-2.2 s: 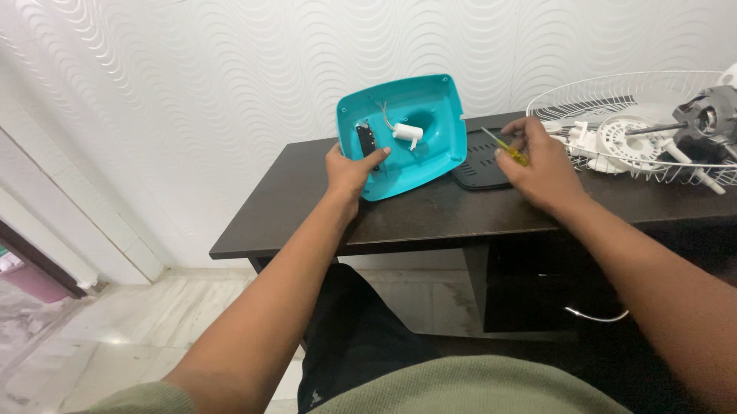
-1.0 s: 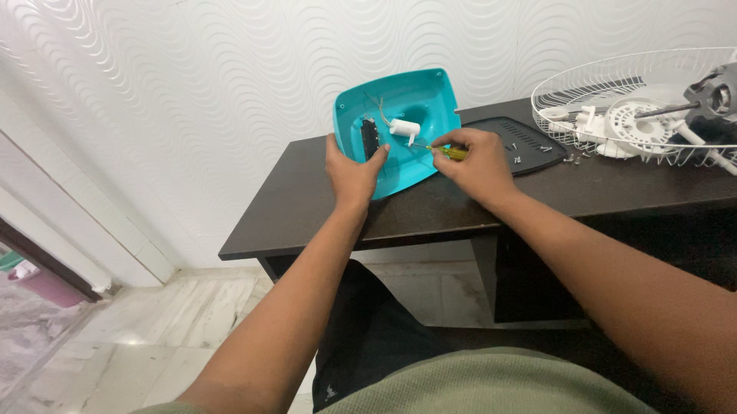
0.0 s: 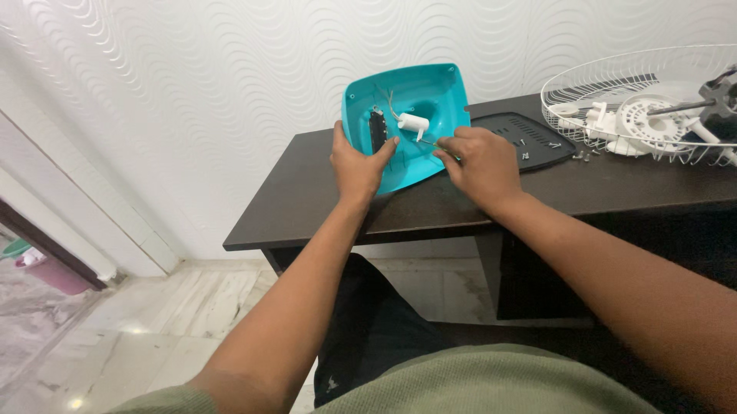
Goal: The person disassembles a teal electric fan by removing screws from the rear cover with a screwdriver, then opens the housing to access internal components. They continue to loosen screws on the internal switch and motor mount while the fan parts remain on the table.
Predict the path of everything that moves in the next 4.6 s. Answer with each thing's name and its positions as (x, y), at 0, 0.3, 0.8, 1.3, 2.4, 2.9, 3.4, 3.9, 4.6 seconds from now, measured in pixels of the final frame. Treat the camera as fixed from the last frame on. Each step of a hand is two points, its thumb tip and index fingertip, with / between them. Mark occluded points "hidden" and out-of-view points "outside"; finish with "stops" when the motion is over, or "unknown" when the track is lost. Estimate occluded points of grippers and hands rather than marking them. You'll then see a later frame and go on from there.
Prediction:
right hand: (436, 156)/(439, 147) (434, 159)/(437, 149) (427, 156)/(442, 145) (434, 149)/(431, 141) (430, 137)/(447, 138) (432, 148)/(430, 138) stops

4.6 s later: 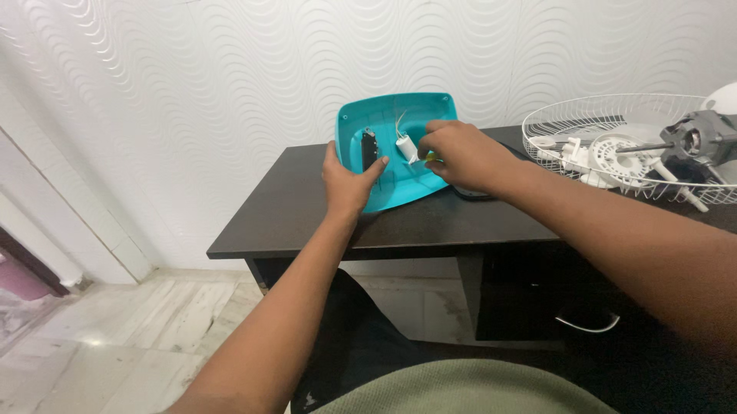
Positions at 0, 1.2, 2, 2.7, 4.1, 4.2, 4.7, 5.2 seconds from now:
yellow-handled screwdriver: (431, 158) (432, 159) (425, 162) (426, 164) (424, 149) (423, 149) (424, 158) (433, 180)
white capacitor with wires: (408, 148) (408, 148) (408, 148) (408, 148) (404, 149) (402, 152) (407, 161) (413, 181)
left hand: (386, 159)/(358, 147) (386, 160)/(357, 146) (386, 160)/(356, 148) (385, 161)/(357, 149) (386, 160)/(356, 148) (386, 160)/(355, 148) (390, 162)/(340, 134) (389, 159)/(371, 129)
right hand: (429, 169)/(424, 160) (429, 175)/(430, 158) (428, 164)/(436, 161) (426, 169)/(438, 166) (410, 167)/(418, 174) (412, 169)/(420, 171) (420, 178)/(433, 174) (427, 197)/(439, 191)

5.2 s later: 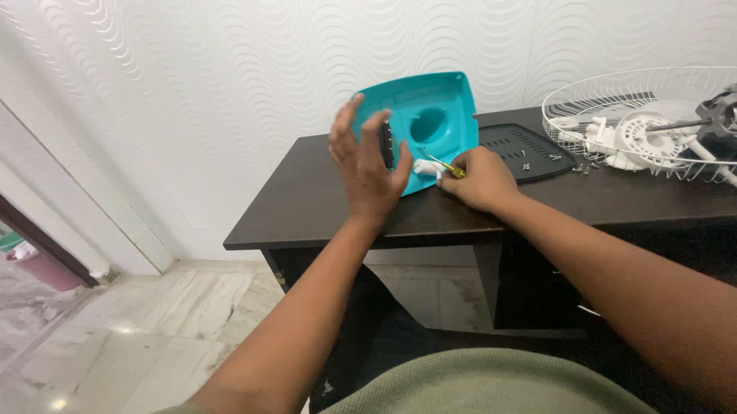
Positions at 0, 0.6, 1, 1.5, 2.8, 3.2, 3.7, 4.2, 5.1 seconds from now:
yellow-handled screwdriver: (448, 167) (454, 158) (457, 154) (536, 111) (448, 186) (437, 177) (472, 114) (464, 146) (464, 151)
white capacitor with wires: (427, 168) (428, 176) (436, 174) (428, 178) (418, 190) (428, 183) (455, 115) (457, 137) (457, 141)
left hand: (403, 145)/(383, 114) (442, 181)/(438, 170) (440, 177)/(437, 171) (440, 184)/(438, 177) (384, 103)/(355, 55) (376, 120)/(364, 95) (385, 146)/(359, 139) (411, 152)/(381, 142) (390, 129)/(391, 128)
right hand: (442, 184)/(455, 177) (443, 172)/(443, 178) (450, 167)/(448, 172) (515, 128)/(513, 122) (425, 204)/(427, 168) (416, 196)/(421, 175) (442, 129)/(460, 102) (447, 152)/(461, 133) (451, 158)/(453, 143)

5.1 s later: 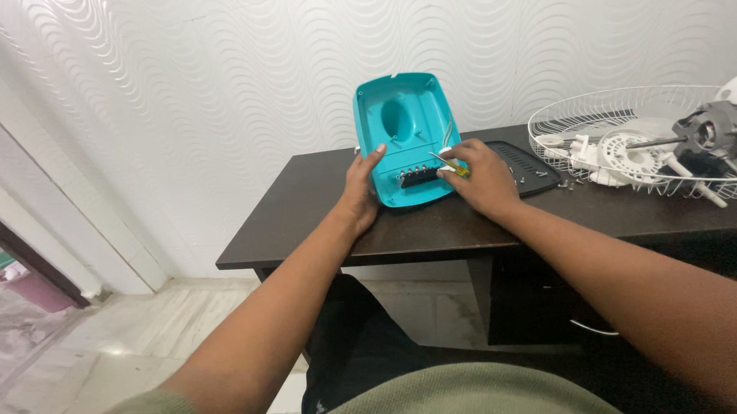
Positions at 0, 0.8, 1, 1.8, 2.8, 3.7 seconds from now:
left hand: (381, 147)/(383, 146) (409, 187)/(394, 153) (410, 187)/(397, 155) (409, 185)/(396, 155) (411, 187)/(389, 144) (393, 172)/(390, 149)
right hand: (441, 174)/(443, 160) (446, 165)/(452, 143) (444, 164)/(454, 155) (455, 182)/(441, 158) (445, 167)/(446, 139) (440, 165)/(442, 139)

